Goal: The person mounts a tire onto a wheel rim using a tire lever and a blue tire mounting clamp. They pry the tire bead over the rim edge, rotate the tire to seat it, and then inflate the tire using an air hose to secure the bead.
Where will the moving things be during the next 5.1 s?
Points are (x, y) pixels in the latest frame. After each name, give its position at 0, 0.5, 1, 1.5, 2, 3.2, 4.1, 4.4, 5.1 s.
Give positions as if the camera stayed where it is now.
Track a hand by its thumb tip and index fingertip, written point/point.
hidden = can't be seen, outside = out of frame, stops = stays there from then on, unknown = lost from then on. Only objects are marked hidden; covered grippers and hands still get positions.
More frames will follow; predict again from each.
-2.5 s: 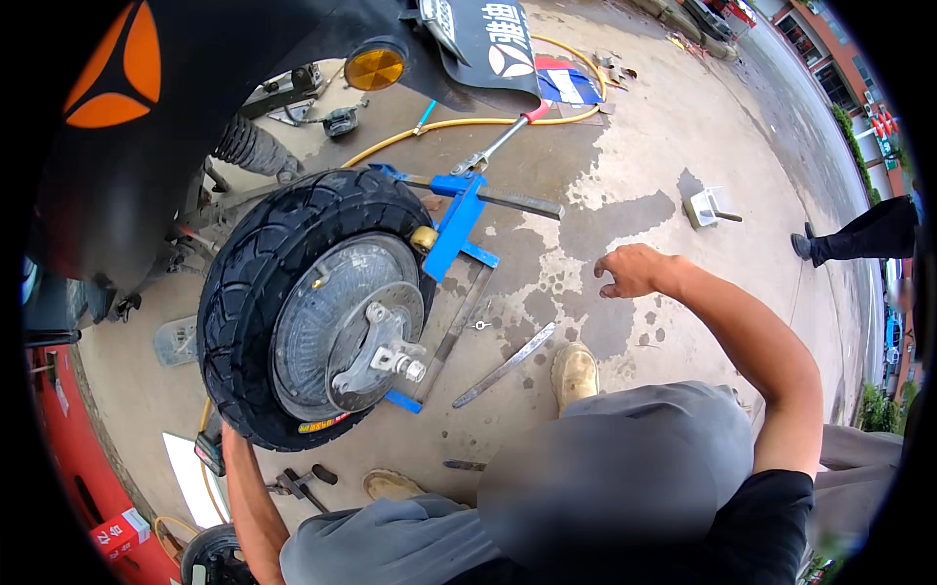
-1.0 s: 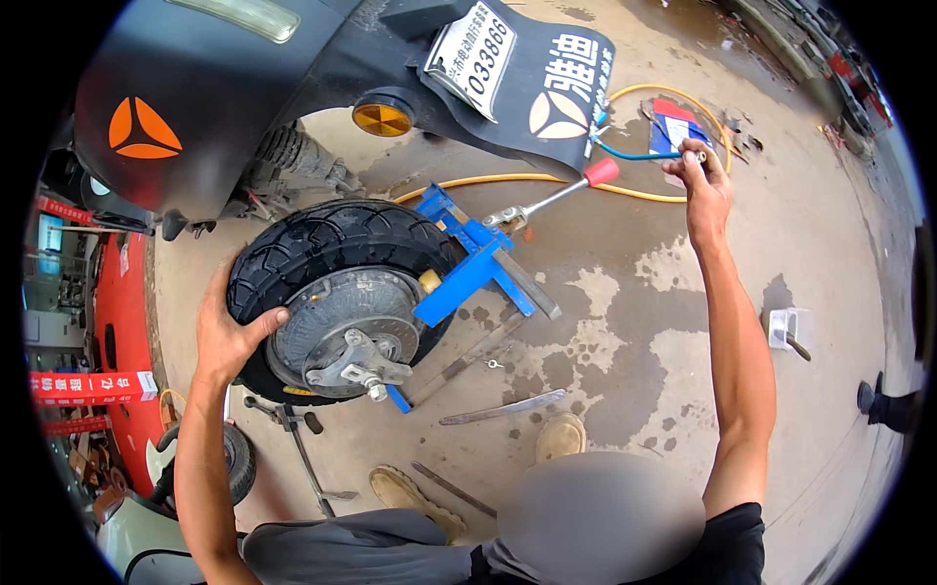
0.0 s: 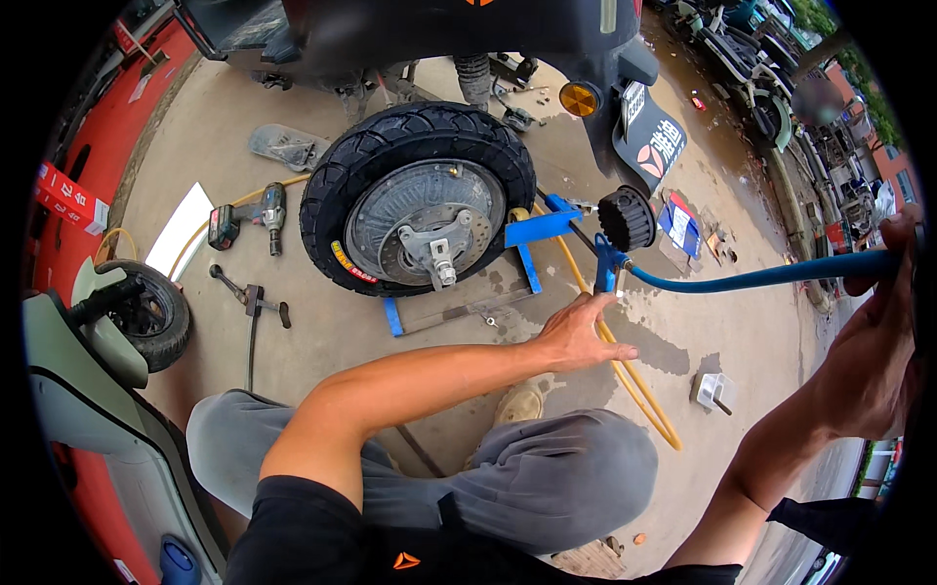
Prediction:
blue tire inflator with gauge and air hose: (568, 232) (469, 290) (461, 311) (471, 248) (587, 323) (382, 494) (323, 380) (334, 370) (355, 349)
left hand: (633, 361)/(612, 302) (613, 299)/(599, 302) (555, 355)/(531, 359) (603, 296)/(594, 289) (639, 355)/(647, 350) (339, 272)/(337, 259) (408, 178)/(425, 166) (405, 178)/(433, 166) (410, 189)/(431, 172)

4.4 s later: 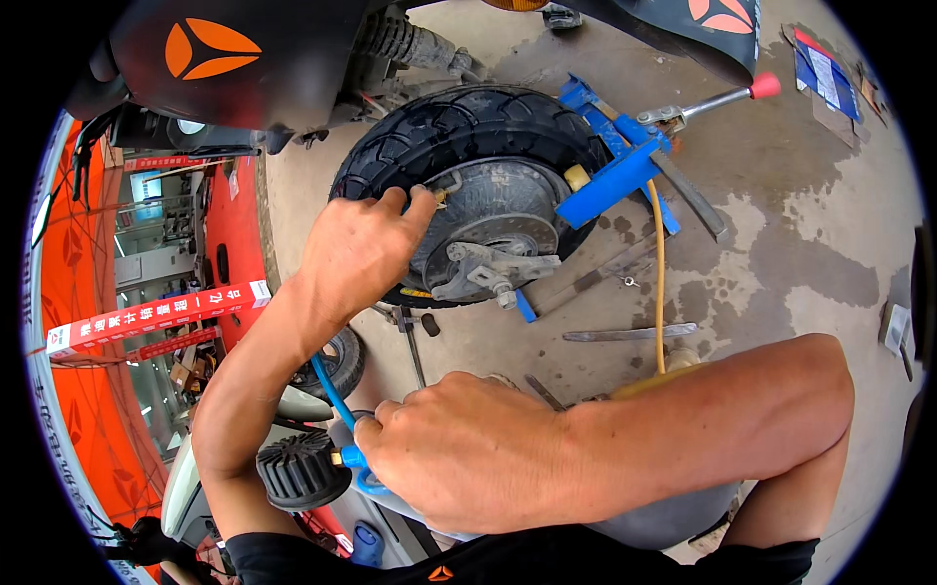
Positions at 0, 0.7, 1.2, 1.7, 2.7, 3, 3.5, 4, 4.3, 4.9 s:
blue tire inflator with gauge and air hose: (363, 465) (376, 438) (434, 468) (431, 474) (443, 463) (434, 463) (438, 468) (432, 474) (429, 475) (427, 468)
left hand: (396, 230)/(417, 196) (417, 227)/(424, 199) (399, 269)/(390, 245) (410, 265)/(399, 242) (413, 266)/(412, 203) (405, 266)/(408, 208) (418, 270)/(396, 225) (400, 273)/(392, 249) (396, 268)/(390, 246) (400, 265)/(396, 232)
right hand: (414, 468)/(413, 446) (426, 445)/(426, 418) (486, 466)/(479, 453) (481, 473)/(476, 460) (492, 470)/(489, 462) (484, 471)/(482, 462) (485, 474)/(483, 467) (480, 479)/(477, 470) stops

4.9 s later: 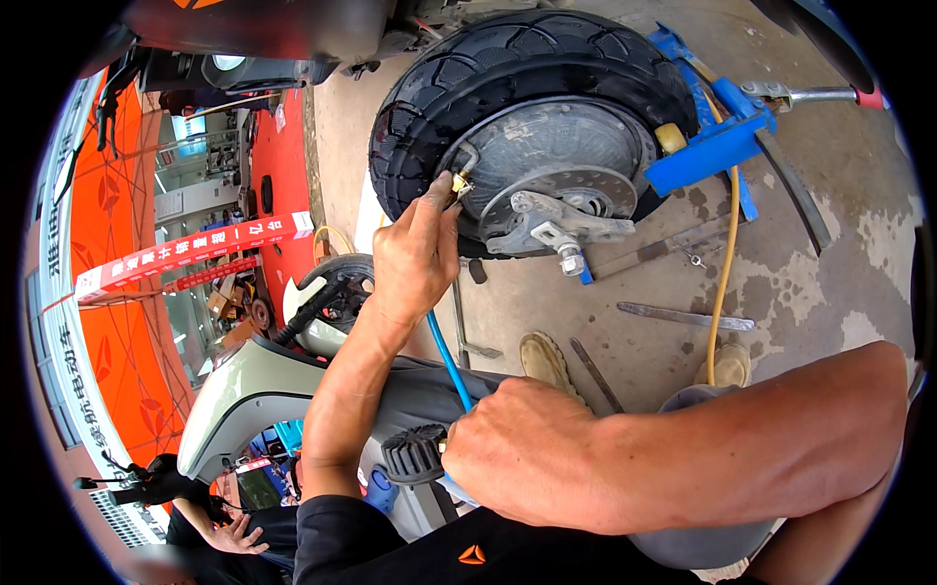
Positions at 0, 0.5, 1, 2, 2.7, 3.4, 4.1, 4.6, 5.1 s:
blue tire inflator with gauge and air hose: (452, 449) (451, 439) (492, 451) (485, 420) (477, 426) (465, 439) (460, 437) (455, 445) (452, 437)
left hand: (449, 209)/(447, 172) (463, 196)/(464, 160) (439, 255)/(428, 233) (443, 266)/(427, 240) (458, 224)/(440, 184) (457, 196)/(453, 161) (452, 201)/(470, 145) (458, 195)/(484, 133) (451, 183)/(488, 132)
right hand: (510, 470)/(506, 461) (508, 461)/(506, 453) (543, 463)/(540, 453) (531, 435)/(537, 432) (525, 442)/(523, 439) (520, 451)/(524, 450) (514, 456)/(511, 452) (517, 468)/(511, 465) (512, 464)/(507, 461)

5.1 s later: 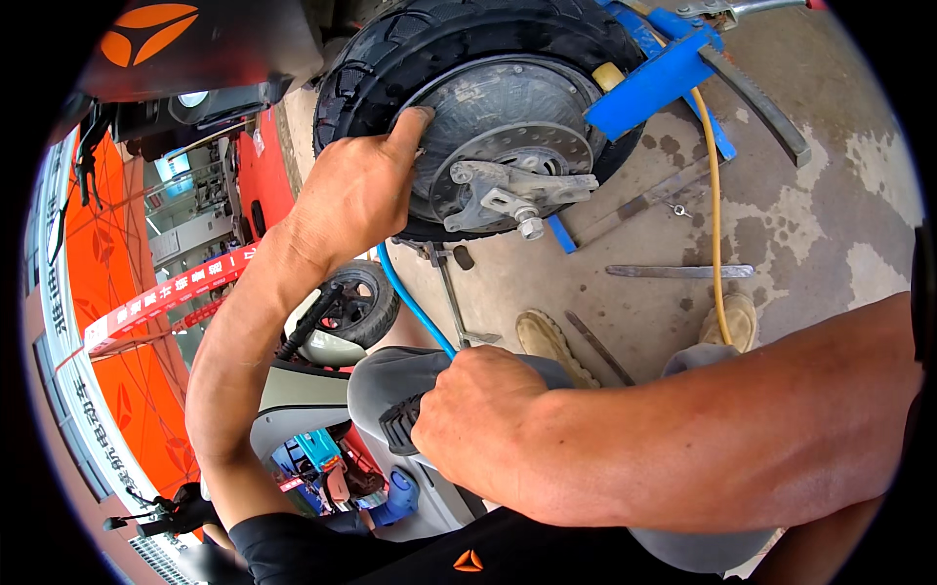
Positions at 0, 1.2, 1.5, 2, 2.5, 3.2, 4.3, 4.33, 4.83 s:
blue tire inflator with gauge and air hose: (427, 421) (498, 390) (503, 387) (505, 382) (493, 374) (546, 376) (577, 337) (577, 337) (585, 337)
left hand: (400, 168)/(425, 111) (387, 179)/(414, 115) (390, 176)/(414, 115) (402, 179)/(419, 116) (388, 180)/(425, 115) (425, 220)/(399, 174) (461, 215)/(421, 184) (461, 215)/(420, 184) (460, 223)/(419, 180)
right hand: (498, 445)/(495, 442) (538, 392)/(537, 378) (542, 389)/(537, 374) (541, 386)/(536, 368) (528, 377)/(525, 362) (579, 373)/(571, 359) (611, 344)/(590, 320) stops

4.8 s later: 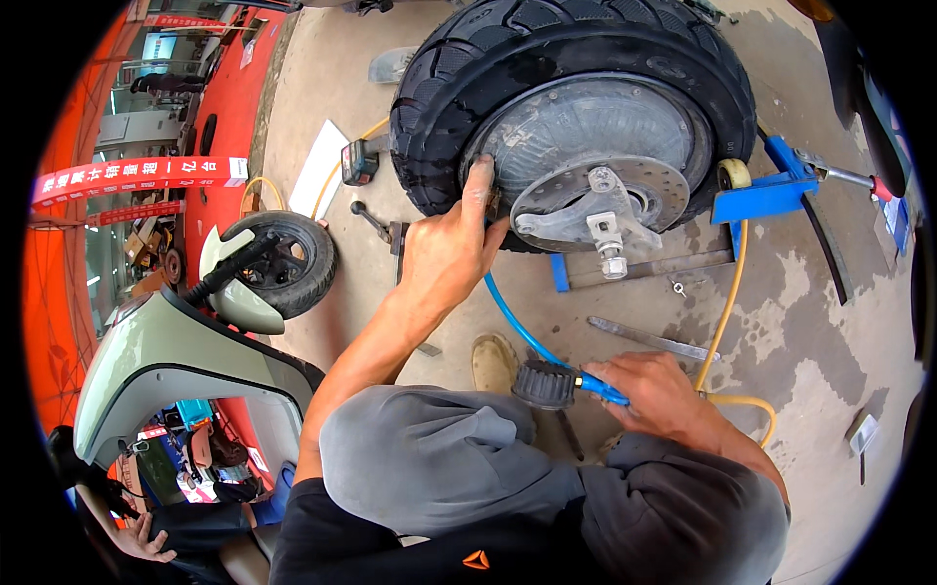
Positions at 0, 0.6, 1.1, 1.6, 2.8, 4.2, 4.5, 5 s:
scooter wheel with black tire: (577, 123) (577, 127) (576, 128) (578, 128) (586, 127) (550, 129) (537, 133) (546, 130)
blue tire inflator with gauge and air hose: (600, 388) (601, 380) (596, 378) (601, 383) (593, 395) (624, 375) (584, 357) (610, 346)
left hand: (491, 223)/(483, 156) (486, 217)/(483, 153) (486, 224)/(481, 154) (482, 221)/(479, 153) (477, 217)/(471, 154) (447, 199)/(378, 132) (469, 210)/(452, 121) (467, 204)/(452, 123)
right hand: (603, 397)/(592, 368) (605, 394)/(592, 362) (598, 396)/(584, 365) (602, 398)/(588, 369) (587, 403)/(580, 382) (630, 400)/(620, 359) (606, 392)/(601, 355) (632, 376)/(615, 335)

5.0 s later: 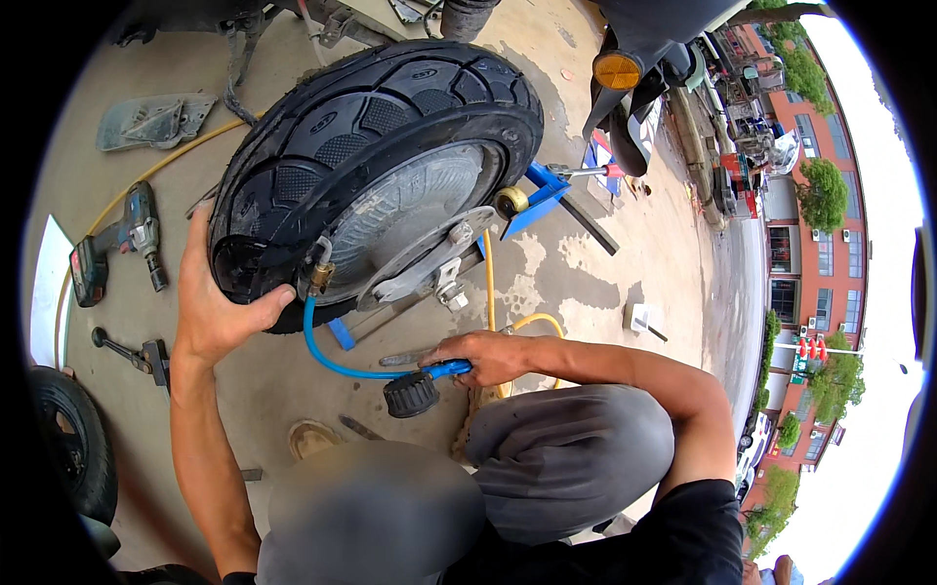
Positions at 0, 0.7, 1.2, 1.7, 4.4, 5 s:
scooter wheel with black tire: (381, 190) (447, 183) (458, 181) (451, 181) (390, 204) (370, 196)
blue tire inflator with gauge and air hose: (448, 369) (476, 283) stops
blue tire mounting clamp with red-tipped handle: (536, 203) (525, 209) (535, 215) (560, 228) (569, 250) (569, 250)
left hand: (282, 290)/(238, 192) (314, 233)/(220, 98) (342, 198)/(270, 71) (330, 200)/(262, 80) (285, 246)/(219, 150) (396, 421)/(406, 418)
right hand: (460, 384)/(424, 362) (574, 190)/(573, 167) (590, 208)/(591, 205) (601, 270)/(599, 209) (452, 312)/(460, 313) (423, 425)/(421, 402)

